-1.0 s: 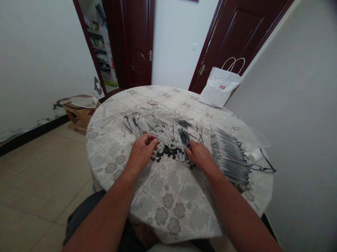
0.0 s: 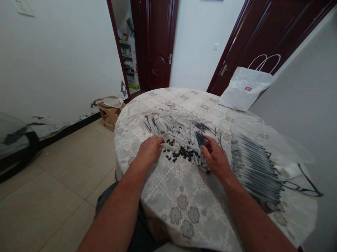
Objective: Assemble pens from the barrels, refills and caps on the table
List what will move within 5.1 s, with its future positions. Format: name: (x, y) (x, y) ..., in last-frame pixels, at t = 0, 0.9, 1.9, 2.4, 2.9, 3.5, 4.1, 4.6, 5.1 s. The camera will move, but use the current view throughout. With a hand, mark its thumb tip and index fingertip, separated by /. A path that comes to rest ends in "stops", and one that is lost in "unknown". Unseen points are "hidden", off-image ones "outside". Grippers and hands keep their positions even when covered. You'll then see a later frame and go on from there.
translucent pen barrel: hidden (161, 142) (157, 134) (160, 135) (170, 140) (177, 145) (173, 139) (159, 133) (159, 134)
thin black pen refill: (202, 140) (191, 144) (189, 142) (188, 143) (183, 147) hidden hidden hidden hidden
right hand: (203, 147)/(203, 137) (198, 148)/(197, 148) (200, 148)/(197, 148) (198, 149)/(195, 148) (192, 152)/(188, 151) (190, 154)/(186, 150) (194, 149)/(192, 148) (183, 157)/(181, 156) (176, 163)/(175, 163)

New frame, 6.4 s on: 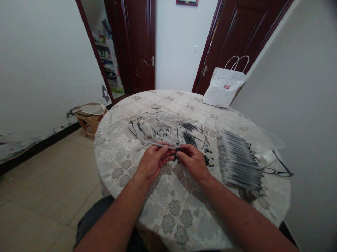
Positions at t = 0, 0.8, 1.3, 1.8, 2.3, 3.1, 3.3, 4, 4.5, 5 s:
translucent pen barrel: (162, 146) (165, 148) (164, 150) (162, 149) (163, 149) (166, 147) (166, 147) (168, 150) (180, 145) (180, 145)
left hand: (170, 147)/(169, 146) (172, 149)/(171, 147) (173, 151)/(172, 149) (173, 151)/(171, 149) (172, 151)/(171, 149) (168, 147)/(168, 146) (164, 146)/(163, 144) (165, 146)/(166, 146) (166, 155)/(166, 152) unknown
right hand: (177, 152)/(178, 150) (181, 150)/(180, 160) (181, 152)/(180, 161) (181, 153)/(179, 162) (181, 153)/(179, 159) (182, 152)/(183, 162) (184, 151)/(184, 162) (178, 155)/(175, 153) (185, 148)/(183, 146) (184, 149)/(182, 147)

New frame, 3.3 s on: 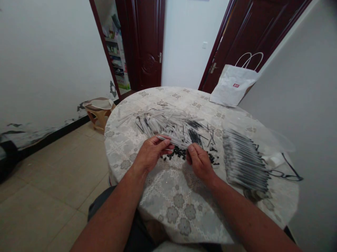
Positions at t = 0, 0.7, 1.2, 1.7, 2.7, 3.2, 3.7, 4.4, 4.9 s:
translucent pen barrel: (173, 142) (174, 145) (186, 141) (186, 141) (176, 145) (174, 146) (174, 145) (186, 152) (243, 135)
translucent pen cap: hidden hidden hidden hidden (158, 136) (159, 137) (163, 138) (178, 149) (232, 131)
left hand: (171, 141)/(170, 139) (172, 141)/(172, 142) (171, 151)/(172, 147) unknown
right hand: (190, 147)/(189, 158) (184, 151)/(181, 148) (191, 145)/(189, 142) (190, 145)/(188, 143) (184, 152)/(182, 150) (183, 154)/(180, 152) (182, 153)/(178, 149) (192, 156)/(191, 156) (247, 139)/(242, 138)

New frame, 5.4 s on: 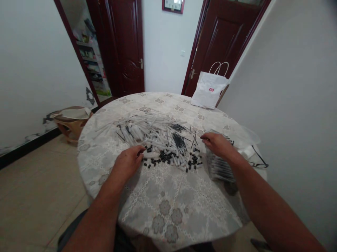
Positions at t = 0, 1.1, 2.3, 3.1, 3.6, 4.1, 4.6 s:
translucent pen barrel: hidden (148, 148) (136, 144) (138, 144) (152, 151) (131, 144) (135, 145)
thin black pen refill: hidden hidden (182, 141) (158, 148) hidden hidden hidden
right hand: (204, 141)/(201, 140) (161, 152)/(161, 151) (184, 144)/(185, 146) (166, 151)/(166, 153) (168, 150)/(162, 144) (160, 163)/(157, 162) (158, 159)/(157, 159)

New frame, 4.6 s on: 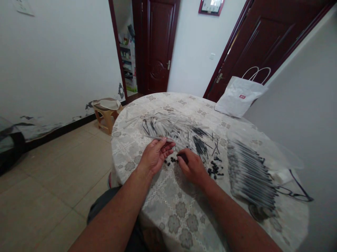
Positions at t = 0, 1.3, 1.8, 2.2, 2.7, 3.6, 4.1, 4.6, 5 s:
translucent pen barrel: (161, 139) (171, 144) (171, 145) (171, 145) (171, 145) (172, 146) (175, 144) (188, 143) (197, 138)
small black pen end plug: (177, 155) (183, 148) (185, 148) (184, 150) (186, 150) (185, 151) hidden hidden hidden
left hand: (168, 139)/(167, 140) (179, 145)/(178, 144) (181, 147)/(180, 146) (181, 147)/(180, 147) (181, 149)/(181, 149) (182, 149)/(182, 151) (171, 141)/(171, 142) (168, 150)/(170, 147) (175, 153)/(177, 149)
right hand: (179, 158)/(178, 157) (184, 151)/(185, 149) (186, 149)/(184, 153) (185, 152)/(185, 152) (187, 152)/(186, 158) (187, 154)/(185, 159) (191, 151)/(187, 156) (196, 146)/(194, 144) (201, 144)/(199, 141)

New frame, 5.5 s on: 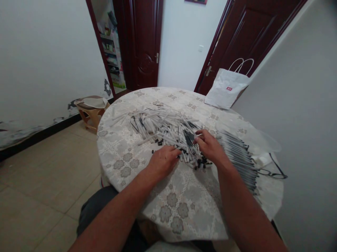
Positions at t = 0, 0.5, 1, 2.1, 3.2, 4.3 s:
translucent pen barrel: (194, 133) (196, 135) (189, 140) (178, 147) (180, 149) (231, 135)
translucent pen cap: hidden (179, 149) (172, 144) (165, 140) (175, 146) (222, 132)
left hand: (176, 159)/(181, 156) (177, 158)/(179, 158) (171, 147)/(174, 144) (164, 137)/(162, 134) (175, 143)/(173, 141) (159, 133)/(156, 133)
right hand: (197, 139)/(194, 135) (201, 143)/(199, 138) (196, 147)/(194, 143) (188, 154)/(185, 149) (180, 155)/(177, 156) (232, 138)/(228, 136)

